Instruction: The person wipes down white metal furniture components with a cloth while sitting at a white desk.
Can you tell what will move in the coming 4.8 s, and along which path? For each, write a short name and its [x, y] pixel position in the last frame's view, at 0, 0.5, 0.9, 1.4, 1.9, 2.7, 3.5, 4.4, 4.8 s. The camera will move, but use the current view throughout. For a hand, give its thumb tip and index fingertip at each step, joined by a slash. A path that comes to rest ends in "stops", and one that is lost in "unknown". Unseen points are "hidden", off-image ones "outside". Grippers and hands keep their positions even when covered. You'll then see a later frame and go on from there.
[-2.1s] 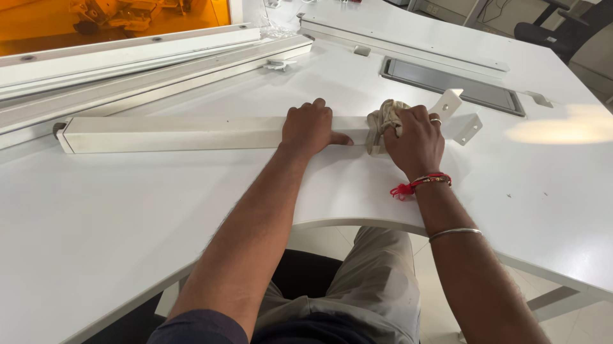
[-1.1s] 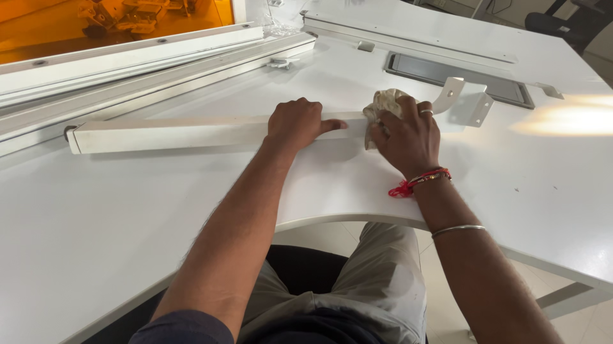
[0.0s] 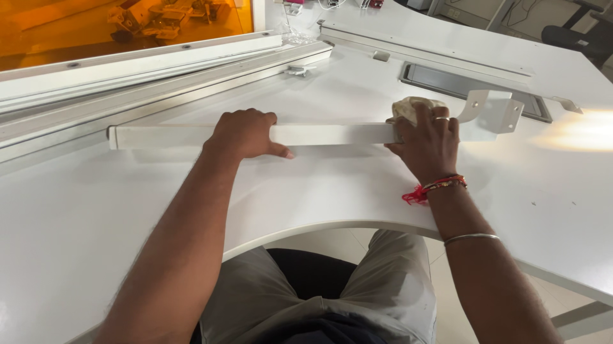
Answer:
white metal table leg with bracket: [311, 135] [336, 132] [350, 135] [374, 130] [390, 127] [406, 123] [393, 128] [398, 128] [398, 128]
crumpled beige cloth: [414, 111] [390, 109] [387, 111] [401, 110] [413, 109] [350, 121] [266, 127] [257, 126] [259, 126]
left hand: [289, 162]/[268, 130] [316, 153]/[289, 133] [319, 157]/[298, 131] [245, 155]/[233, 128] [239, 148]/[222, 116] [261, 144]/[237, 117] [254, 146]/[233, 124] [251, 143]/[244, 119] [249, 141]/[244, 118]
right hand: [390, 147]/[399, 125] [370, 150]/[378, 122] [369, 149]/[374, 124] [383, 145]/[391, 121] [395, 143]/[405, 119] [353, 130]/[348, 124] [270, 141]/[261, 121] [259, 143]/[254, 123] [266, 143]/[254, 123]

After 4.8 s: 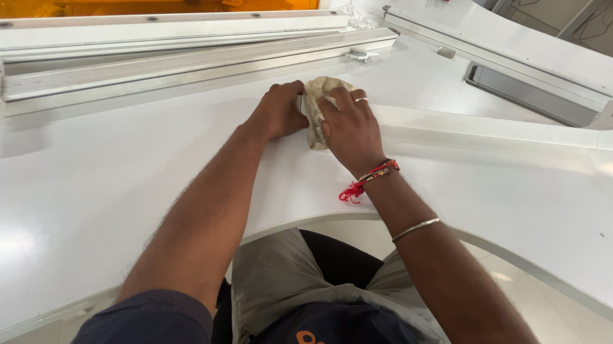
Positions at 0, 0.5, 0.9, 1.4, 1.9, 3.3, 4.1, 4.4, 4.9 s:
white metal table leg with bracket: [471, 126] [469, 126] [470, 126] [466, 122] [466, 121] [463, 122] stops
crumpled beige cloth: [323, 106] [314, 106] [330, 109] [341, 110] [340, 113] [373, 116] stops
left hand: [308, 121]/[305, 97] [309, 123]/[304, 94] [310, 127]/[302, 96] [310, 127]/[301, 99] [309, 129]/[299, 99] [306, 129]/[296, 101] [339, 129]/[330, 104] [355, 127]/[345, 105] [352, 125]/[340, 104]
right hand: [327, 125]/[320, 102] [321, 123]/[313, 100] [336, 126]/[330, 106] [348, 126]/[341, 104] [349, 130]/[338, 109] [378, 134]/[377, 104] [375, 136]/[380, 103] [376, 136]/[378, 100] [385, 125]/[381, 99]

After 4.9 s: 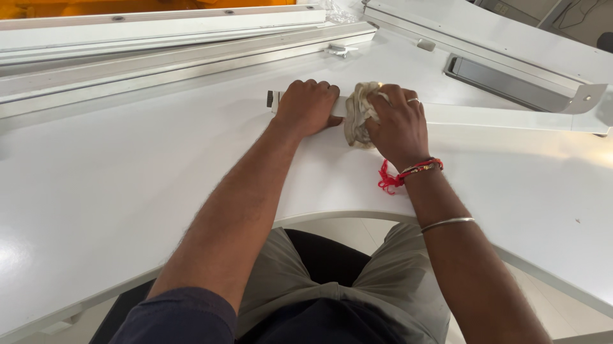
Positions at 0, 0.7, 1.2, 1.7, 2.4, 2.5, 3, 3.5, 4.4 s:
crumpled beige cloth: [362, 113] [361, 112] [372, 112] [381, 112] [359, 117] [359, 118] [361, 118] [381, 114] [378, 108]
right hand: [372, 122]/[367, 96] [368, 119]/[364, 100] [385, 117]/[379, 100] [392, 118]/[392, 103] [369, 123]/[365, 106] [369, 125]/[366, 108] [370, 125]/[369, 109] [390, 117]/[390, 100] [381, 122]/[378, 108]

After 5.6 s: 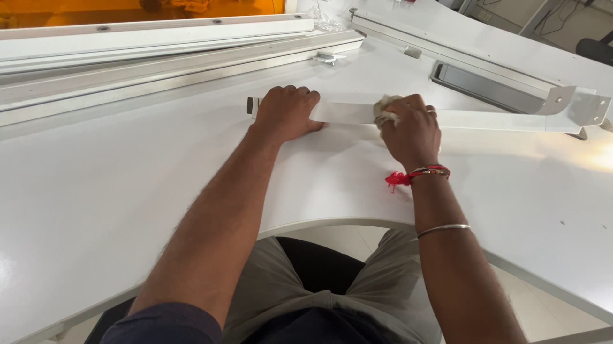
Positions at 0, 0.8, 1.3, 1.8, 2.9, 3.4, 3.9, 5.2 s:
white metal table leg with bracket: [429, 118] [421, 119] [422, 119] [416, 119] [407, 119] [406, 119] stops
crumpled beige cloth: [386, 111] [377, 116] [377, 117] [371, 116] [361, 117] [386, 113] [386, 110] [376, 115]
left hand: [323, 128]/[305, 108] [315, 130]/[302, 106] [325, 131]/[309, 107] [353, 128]/[351, 108] [342, 115]/[343, 107] [342, 125]/[342, 107] [342, 125]/[343, 104] [336, 125]/[336, 101]
right hand: [388, 122]/[387, 112] [374, 133]/[379, 100] [372, 131]/[377, 107] [373, 131]/[374, 106] [365, 129]/[364, 111] [390, 122]/[385, 107] [389, 120]/[393, 106] [376, 125]/[380, 109]

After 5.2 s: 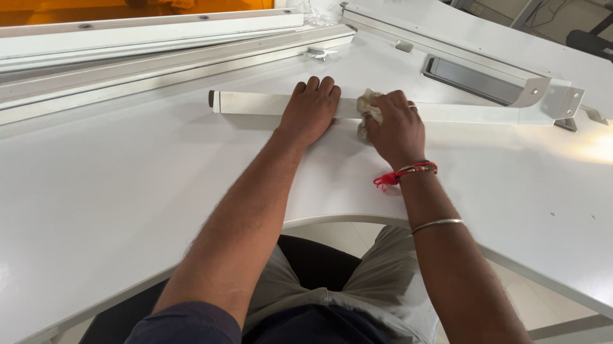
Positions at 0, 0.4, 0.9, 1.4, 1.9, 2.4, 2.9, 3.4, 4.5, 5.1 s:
white metal table leg with bracket: [396, 111] [396, 112] [396, 111] [394, 111] [392, 110] [391, 109] [389, 108] [386, 110] [374, 111] [367, 109]
crumpled beige cloth: [370, 110] [375, 111] [384, 108] [396, 108] [394, 106] [390, 106] [396, 104] [387, 105] [363, 113] [367, 107]
left hand: [330, 120]/[329, 97] [332, 121]/[331, 98] [333, 121]/[329, 97] [333, 121]/[328, 97] [332, 120]/[327, 97] [329, 120]/[326, 94] [329, 120]/[326, 95] [323, 122]/[322, 97] [346, 105]/[349, 103] [341, 118]/[346, 102]
right hand: [370, 120]/[374, 104] [375, 117]/[377, 102] [384, 118]/[388, 102] [395, 118]/[403, 103] [395, 114]/[401, 101] [389, 115]/[395, 102] [397, 116]/[404, 101] [381, 125]/[389, 97] [361, 126]/[372, 105] [367, 122]/[368, 103]

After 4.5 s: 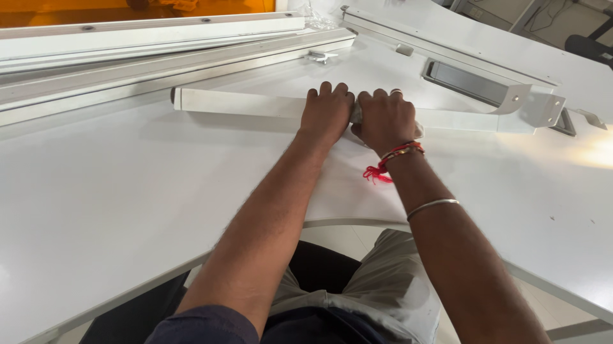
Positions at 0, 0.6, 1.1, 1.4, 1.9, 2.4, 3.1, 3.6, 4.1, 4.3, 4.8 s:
white metal table leg with bracket: [369, 114] [363, 112] [360, 112] [360, 111] [362, 112] [362, 113] [356, 112] stops
crumpled beige cloth: [358, 116] [362, 110] [369, 111] [389, 107] [396, 110] [398, 112] [382, 113] [383, 113] [384, 113] [404, 111] [403, 111]
left hand: [342, 108]/[344, 106] [336, 120]/[341, 104] stops
right hand: [357, 129]/[367, 108] [362, 124]/[363, 106] [371, 126]/[369, 110] [388, 117]/[402, 92] [397, 125]/[402, 105] [400, 120]/[405, 104] [384, 123]/[388, 106] [384, 123]/[388, 107] [385, 125]/[389, 107] [403, 122]/[408, 106] [401, 124]/[406, 108]

